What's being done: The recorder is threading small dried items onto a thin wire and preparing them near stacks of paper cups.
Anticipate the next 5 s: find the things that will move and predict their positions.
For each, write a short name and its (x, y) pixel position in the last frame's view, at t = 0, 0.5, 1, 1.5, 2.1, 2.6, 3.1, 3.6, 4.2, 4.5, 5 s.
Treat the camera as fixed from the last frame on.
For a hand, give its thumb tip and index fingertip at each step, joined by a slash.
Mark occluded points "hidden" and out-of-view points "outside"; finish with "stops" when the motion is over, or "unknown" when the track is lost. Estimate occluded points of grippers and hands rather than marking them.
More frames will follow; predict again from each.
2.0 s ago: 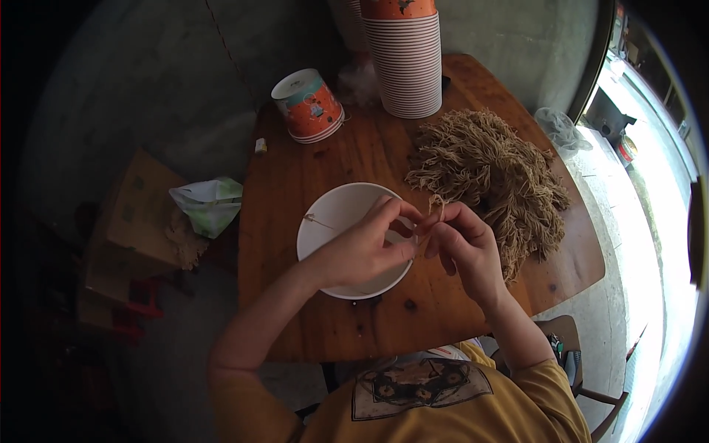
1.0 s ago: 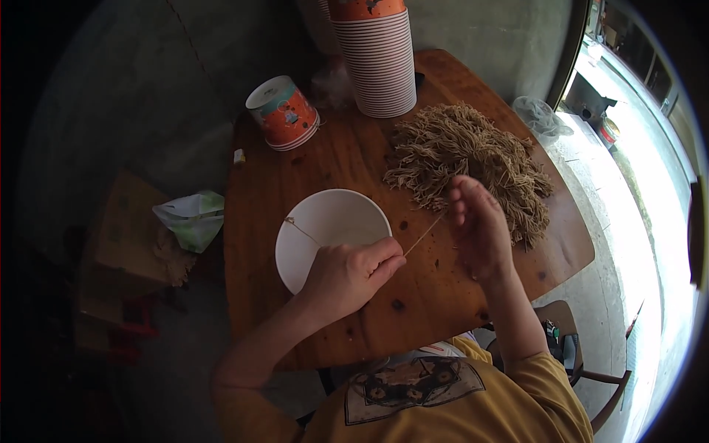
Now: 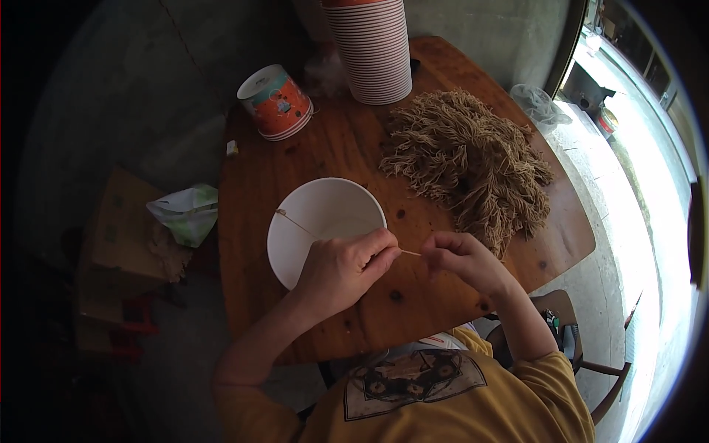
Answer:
white paper bucket: (327, 233) (325, 233) (324, 233) (323, 236) (324, 236) (338, 224) (341, 223) (345, 220) (350, 217) stops
piece of tan twine: (401, 251) (402, 248) (301, 230) (397, 247) (336, 246) (352, 241) (381, 230) (397, 211) (391, 213) (394, 214) (402, 220)
left hand: (394, 254)/(387, 252) (391, 255)/(386, 253) (392, 251)/(386, 249) (384, 254)/(384, 246) (354, 270)/(361, 260) (342, 238)/(345, 232) (375, 227)/(376, 223) (389, 207)/(395, 207) (383, 208)/(389, 206) (391, 215)/(396, 203) (396, 213)/(403, 217)
right hand: (430, 251)/(424, 260) (453, 227)/(453, 234) (452, 214)/(446, 205) (421, 243)/(415, 251) (400, 238)/(396, 231) (385, 267)/(381, 261) (397, 228)/(396, 227) (416, 206)/(409, 207) (438, 219)/(436, 214) (451, 211)/(437, 210) (441, 219)/(433, 216)

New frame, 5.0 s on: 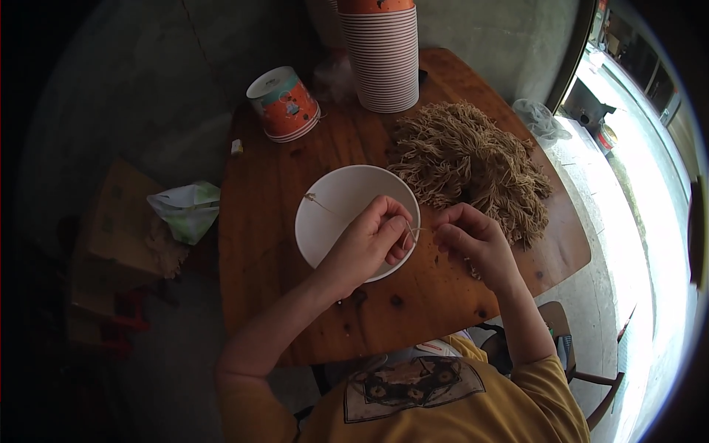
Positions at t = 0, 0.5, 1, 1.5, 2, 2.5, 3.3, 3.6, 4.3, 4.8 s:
piece of tan twine: (408, 226) (409, 226) (399, 225) (400, 221) (413, 219) (414, 218) (412, 232) (387, 235) (337, 212) (346, 218)
left hand: (402, 219)/(408, 223) (402, 222)/(409, 221) (408, 236)/(410, 222) (403, 237)/(408, 218) (417, 239)/(423, 216) (417, 239)/(426, 209) (406, 250)/(420, 222) (379, 253)/(388, 232) (410, 252)/(407, 243) (402, 250)/(403, 227)
right hand: (445, 227)/(437, 224) (414, 267)/(410, 254) (427, 251)/(424, 237) (421, 237)/(424, 230) (424, 240)/(425, 232) (425, 240)/(428, 237) (420, 244)/(425, 243) (418, 248)/(424, 248) stops

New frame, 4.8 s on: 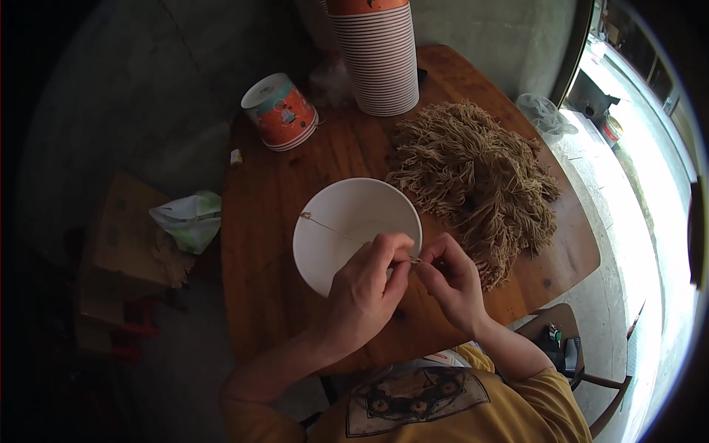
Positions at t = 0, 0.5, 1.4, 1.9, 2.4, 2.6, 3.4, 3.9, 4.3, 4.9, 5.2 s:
piece of tan twine: (343, 234) (350, 236) (341, 233) (322, 227) (322, 220) (321, 221) (354, 234) (322, 227) (327, 229) (356, 236) (352, 239)
left hand: (403, 266)/(403, 243) (407, 266)/(409, 237) (409, 278)/(413, 255) (409, 277)/(416, 250) (404, 262)/(412, 252) (399, 247)/(402, 242) (413, 216)/(415, 218) (423, 240)/(424, 243) (420, 242)/(421, 242) (412, 221)/(416, 229) (412, 220)/(418, 228)
right hand: (421, 268)/(426, 265) (422, 264)/(424, 262) (427, 273)/(432, 265) (444, 266)/(441, 260) (437, 247)/(431, 241) (440, 242)/(434, 238) (441, 238)/(434, 234) (438, 244)/(433, 239) (444, 248)/(444, 241) (444, 248)/(445, 242) (442, 261)/(442, 251)

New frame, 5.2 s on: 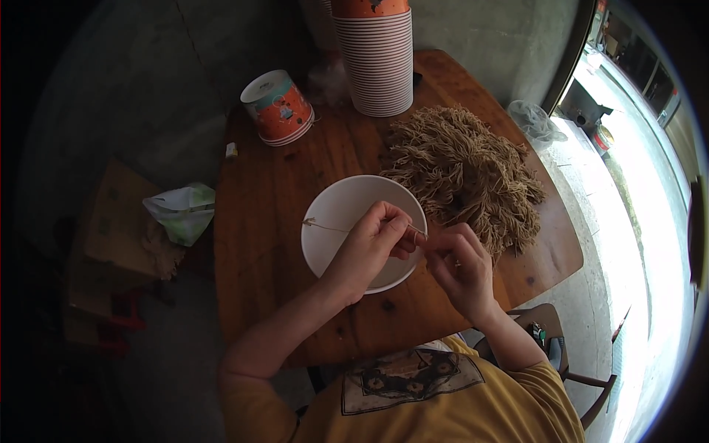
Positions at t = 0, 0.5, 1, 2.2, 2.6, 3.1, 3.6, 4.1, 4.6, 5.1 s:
white paper bucket: (363, 231) (365, 232) (364, 232) (372, 222) (372, 221) (375, 219) (375, 219) (375, 220) (373, 224) (374, 226)
piece of tan twine: (346, 231) (349, 229) (357, 226) (343, 233) (342, 218) (341, 205) stops
left hand: (403, 216)/(408, 223) (414, 236)/(411, 227) (420, 241)/(415, 227) (400, 234)/(406, 200) (416, 244)/(416, 230) (423, 235)/(422, 230) (425, 232)/(423, 219) (425, 232)/(421, 211) (420, 238)/(418, 217) (422, 238)/(420, 221)
right hand: (430, 255)/(430, 245) (425, 267)/(421, 255) (429, 244)/(433, 231) (431, 236)/(437, 236) (432, 236)/(438, 236) (436, 239)/(439, 234) (435, 236)/(438, 231) (437, 236)/(441, 234) (432, 244)/(438, 243) (435, 249)/(442, 246)

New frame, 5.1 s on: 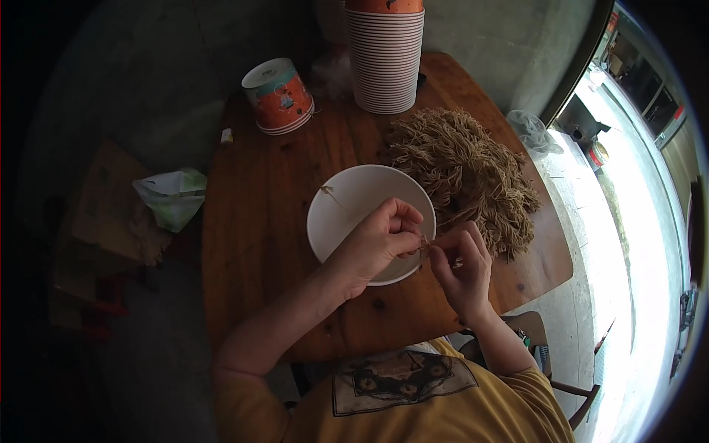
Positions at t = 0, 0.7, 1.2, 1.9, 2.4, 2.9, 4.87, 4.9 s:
left hand: (419, 238)/(418, 220) (421, 244)/(423, 234) (423, 245)/(423, 234) (429, 250)/(422, 238) (426, 247)/(419, 238) (425, 250)/(421, 239) (417, 247)/(416, 245) (417, 248)/(417, 244)
right hand: (431, 250)/(439, 247) (431, 251)/(439, 249) (432, 247)/(442, 242) (438, 244)/(436, 250) (439, 251)/(444, 242) (449, 247)/(449, 239) (428, 248)/(434, 241) (428, 248)/(433, 241)

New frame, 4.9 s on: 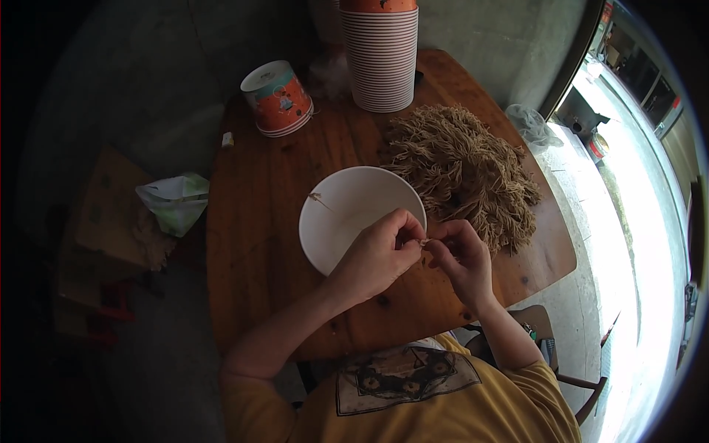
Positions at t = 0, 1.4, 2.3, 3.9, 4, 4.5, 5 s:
white paper bucket: (362, 224) (361, 224) (359, 226) (344, 226) (346, 225) (355, 229) (355, 228)
piece of tan twine: (335, 213) (334, 210) (335, 211) (320, 212) (320, 208) (357, 223) (338, 202)
left hand: (420, 243)/(419, 239) (407, 246)/(404, 243) (414, 248)/(412, 241) (400, 257)/(401, 254) (400, 258)/(399, 256) (401, 287)/(397, 283) (393, 279)/(392, 277)

